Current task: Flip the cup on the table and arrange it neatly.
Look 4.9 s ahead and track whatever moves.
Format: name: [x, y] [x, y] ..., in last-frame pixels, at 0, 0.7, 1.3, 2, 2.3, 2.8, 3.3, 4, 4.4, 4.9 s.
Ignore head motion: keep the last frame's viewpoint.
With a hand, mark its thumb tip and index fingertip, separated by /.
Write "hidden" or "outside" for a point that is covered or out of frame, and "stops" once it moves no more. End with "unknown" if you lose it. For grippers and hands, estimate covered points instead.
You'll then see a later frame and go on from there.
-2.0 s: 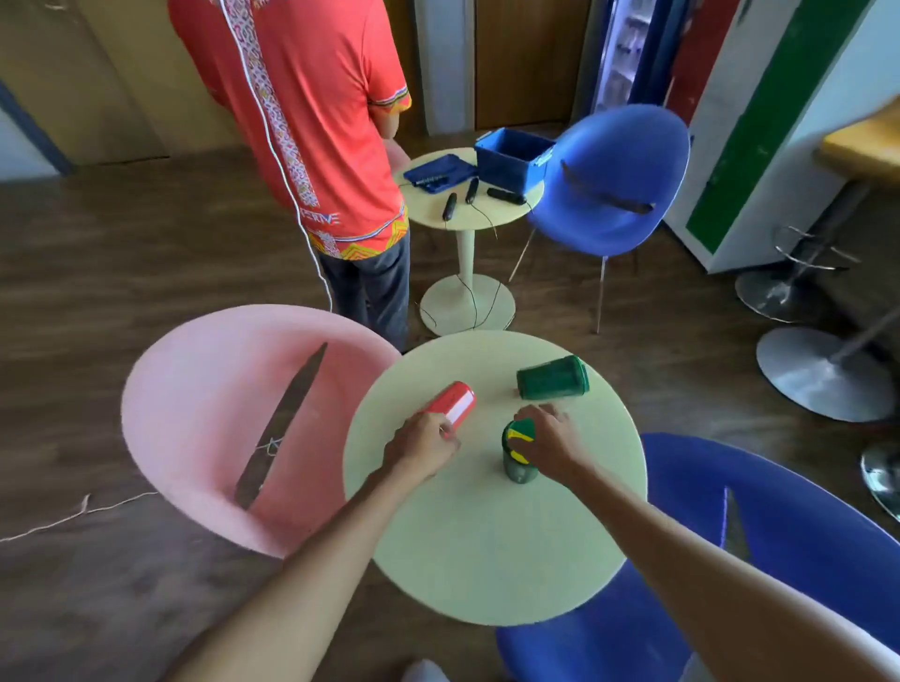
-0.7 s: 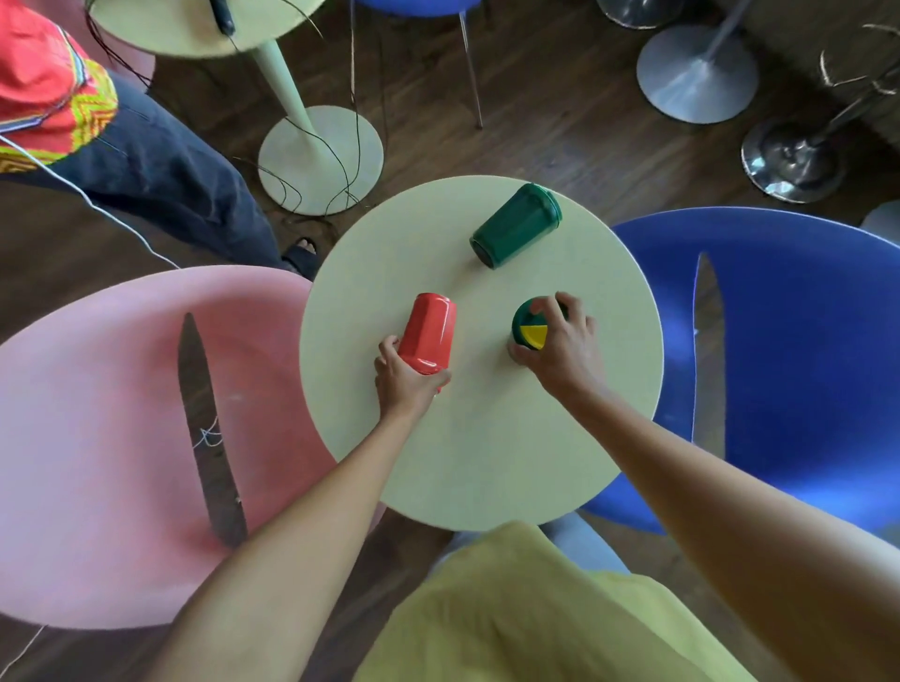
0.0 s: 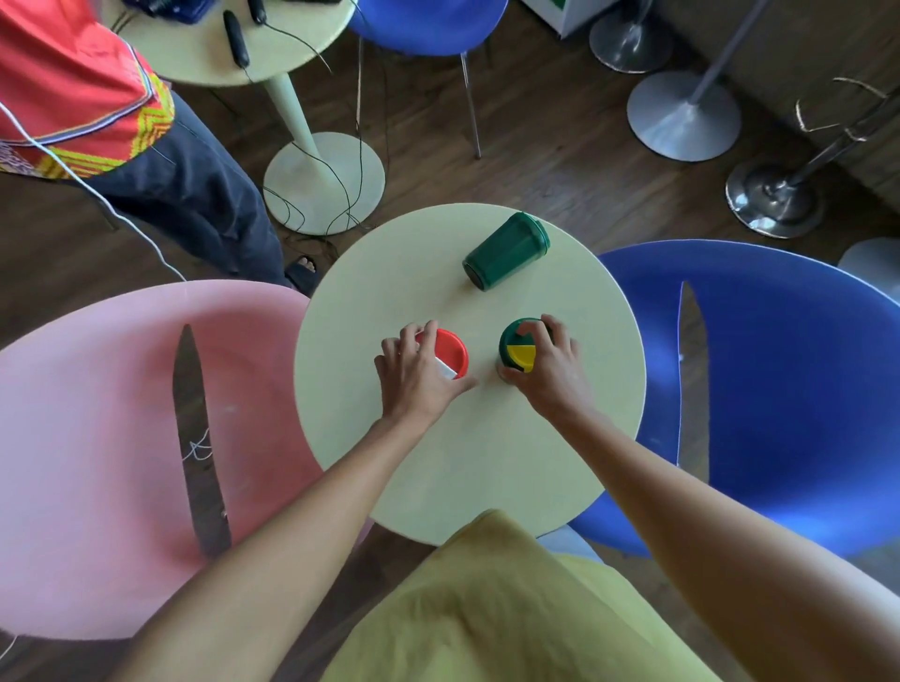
red cup with white lid flap: [444, 356] [446, 368] [461, 378] [468, 377] stops
green cup with yellow lid flap: [506, 250] [506, 250] [506, 250] [506, 250] [506, 250] [503, 249] [500, 254] [482, 284] [463, 301] [464, 315]
left hand: [478, 379]/[430, 322] [468, 398]/[424, 338] [479, 413]/[437, 354] [489, 381]/[459, 352] [495, 372]/[484, 361] [468, 384]/[466, 371] [468, 384]/[464, 371] [468, 386]/[464, 371] [484, 392]/[467, 372] [484, 393]/[467, 373]
right hand: [503, 369]/[519, 329] [515, 392]/[506, 341] [519, 388]/[509, 342] [523, 343]/[526, 319] [546, 264]/[554, 255] [506, 227]/[533, 226] [503, 249]/[522, 226] [491, 285]/[500, 264] [475, 303]/[468, 279] [475, 312]/[466, 289]

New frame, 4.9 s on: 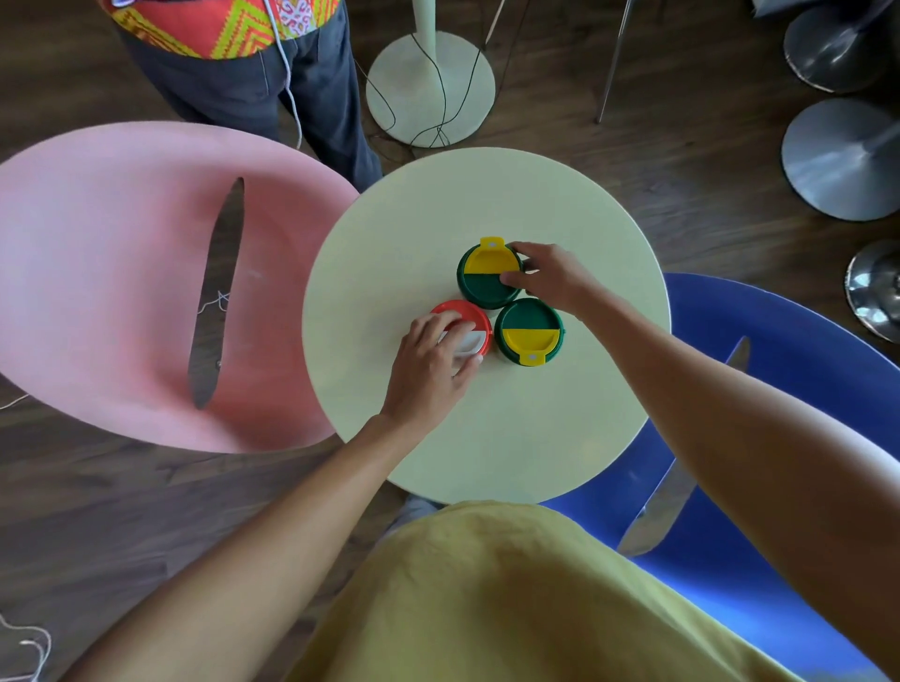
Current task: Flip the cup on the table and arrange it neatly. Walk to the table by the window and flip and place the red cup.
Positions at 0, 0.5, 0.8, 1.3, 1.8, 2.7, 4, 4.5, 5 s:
left hand: [473, 356]/[466, 330] [473, 355]/[467, 328] [478, 345]/[468, 322] [576, 333]/[585, 325] outside unknown
right hand: [502, 274]/[505, 247] [506, 274]/[510, 244] [514, 269]/[528, 244] [657, 337]/[659, 317] outside unknown

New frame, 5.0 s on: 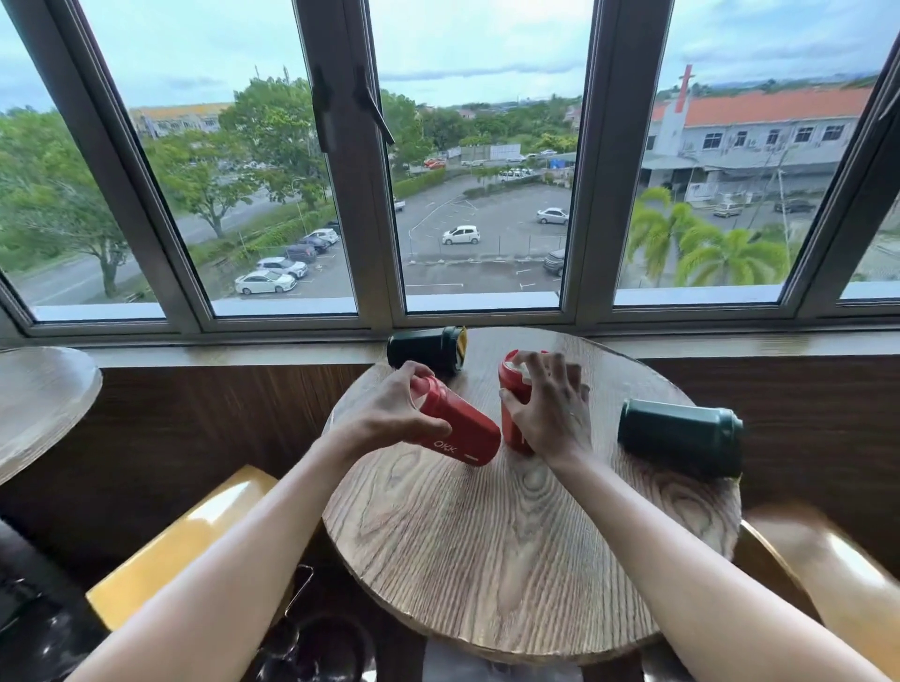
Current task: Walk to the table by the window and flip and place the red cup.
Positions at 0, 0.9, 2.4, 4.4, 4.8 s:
red cup with white lid flap: [456, 422] [469, 412] [476, 418] [480, 426] [480, 426]
red cup with white lid flap: [517, 402] [532, 395] [547, 418] [543, 400] [543, 400]
green cup with yellow lid flap: [426, 350] [426, 350] [426, 350] [459, 362] [462, 370]
left hand: [445, 428]/[433, 376] [500, 430]/[445, 356] [493, 436]/[468, 381] [454, 371]/[473, 335] [447, 389]/[469, 346]
right hand: [501, 394]/[517, 364] [509, 408]/[555, 363] [538, 453]/[558, 404] [437, 391]/[463, 376] [439, 394]/[463, 377]

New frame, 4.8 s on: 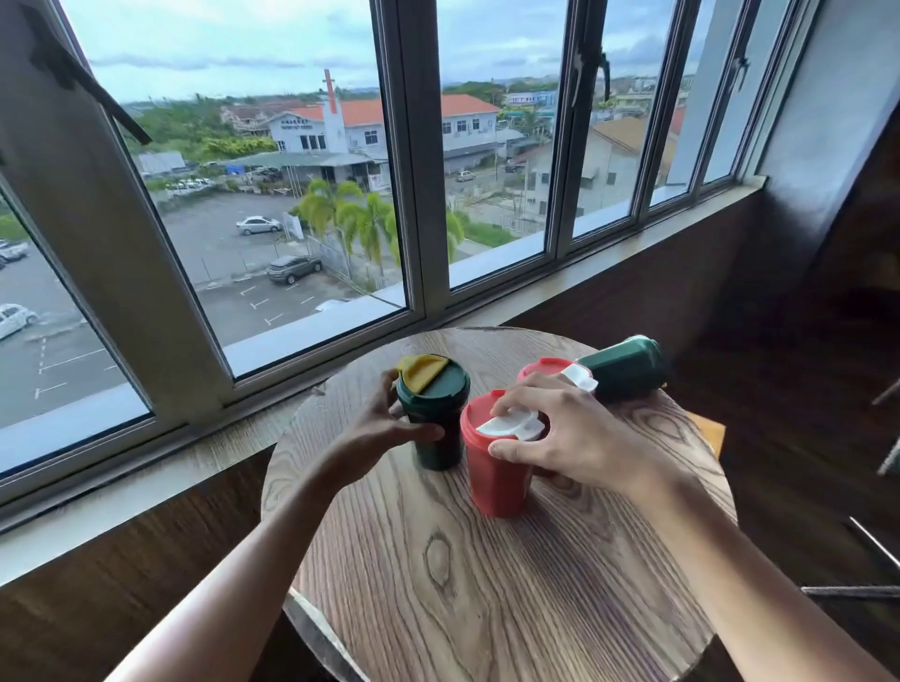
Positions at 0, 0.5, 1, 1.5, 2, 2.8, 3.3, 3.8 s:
green cup with yellow lid flap: [622, 368] [622, 368] [622, 368] [622, 368] [614, 370] [561, 353] [547, 357] [526, 354]
left hand: [437, 440]/[425, 379] [433, 448]/[441, 382] [438, 444]/[442, 378] [429, 341]/[423, 331] [544, 350]/[540, 343] [593, 371]/[558, 376] [562, 378]/[519, 364] [516, 395]/[479, 373]
right hand: [489, 449]/[491, 415] [492, 453]/[495, 412] [492, 452]/[490, 418] [540, 383]/[536, 376] [624, 361]/[623, 333] [591, 358]/[572, 309] [565, 351]/[520, 317] [559, 349]/[518, 318]

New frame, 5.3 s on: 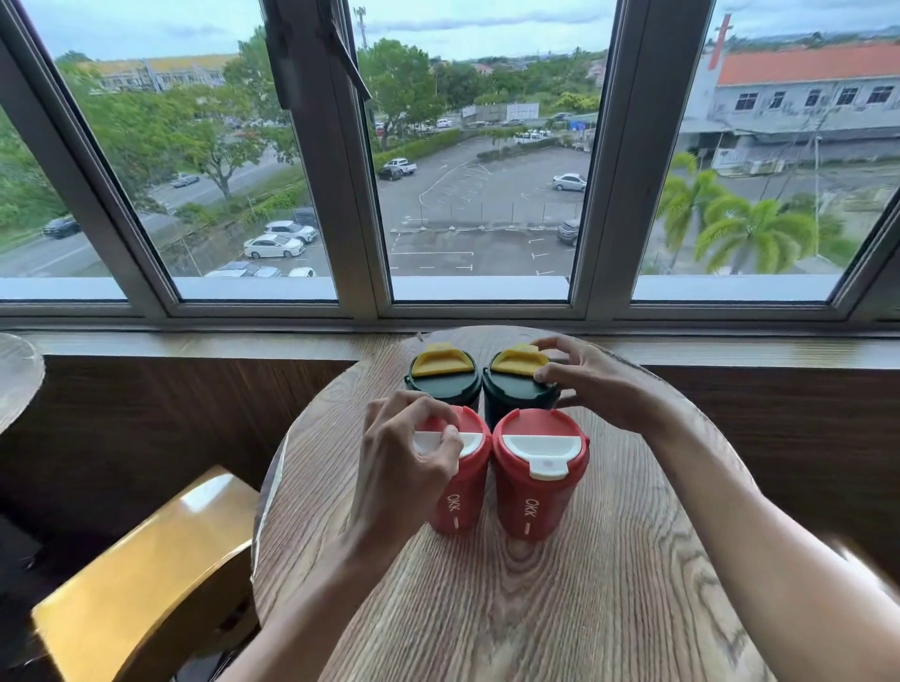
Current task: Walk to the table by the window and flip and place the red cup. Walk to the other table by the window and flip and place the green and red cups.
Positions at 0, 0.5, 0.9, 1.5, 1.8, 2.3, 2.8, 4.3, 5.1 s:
left hand: [452, 430]/[460, 429] [454, 430]/[461, 425] [447, 415]/[453, 411] [235, 394]/[244, 389] outside outside outside outside outside
right hand: [534, 378]/[521, 356] [533, 377]/[521, 352] [533, 361]/[533, 332] [312, 355]/[308, 329] outside outside outside outside outside

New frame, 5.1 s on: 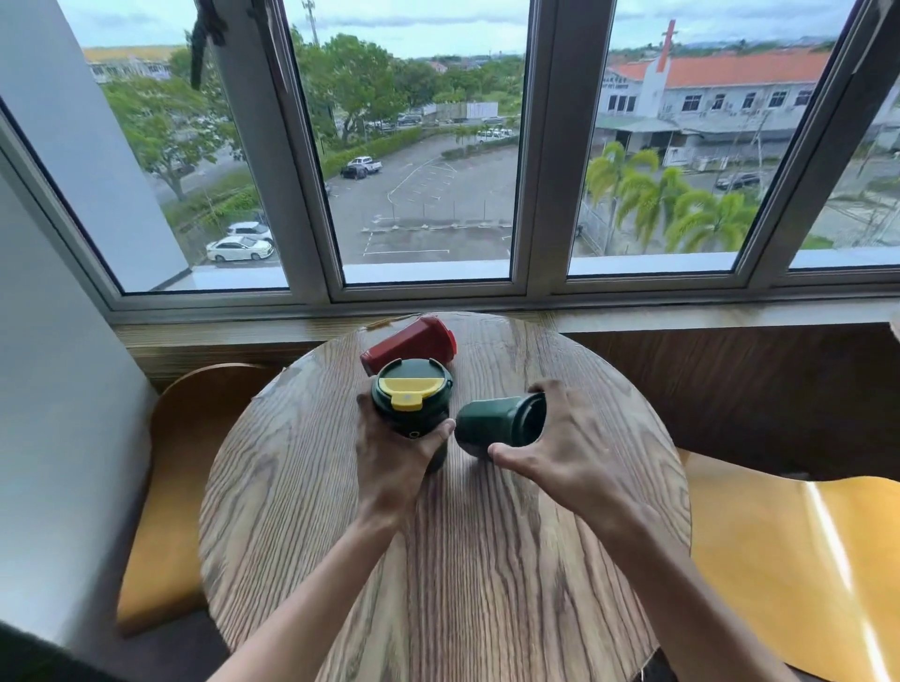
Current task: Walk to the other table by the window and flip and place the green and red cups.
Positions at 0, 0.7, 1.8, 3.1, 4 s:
green cup with yellow lid flap: [501, 425] [478, 401] [489, 414] stops
left hand: [455, 426]/[394, 387] [449, 436]/[396, 394] [446, 444]/[396, 400] [429, 394]/[419, 389] [431, 393]/[419, 387]
right hand: [489, 450]/[525, 391] [460, 425]/[481, 337] [485, 437]/[494, 359] [446, 365]/[418, 320] [467, 360]/[393, 324]

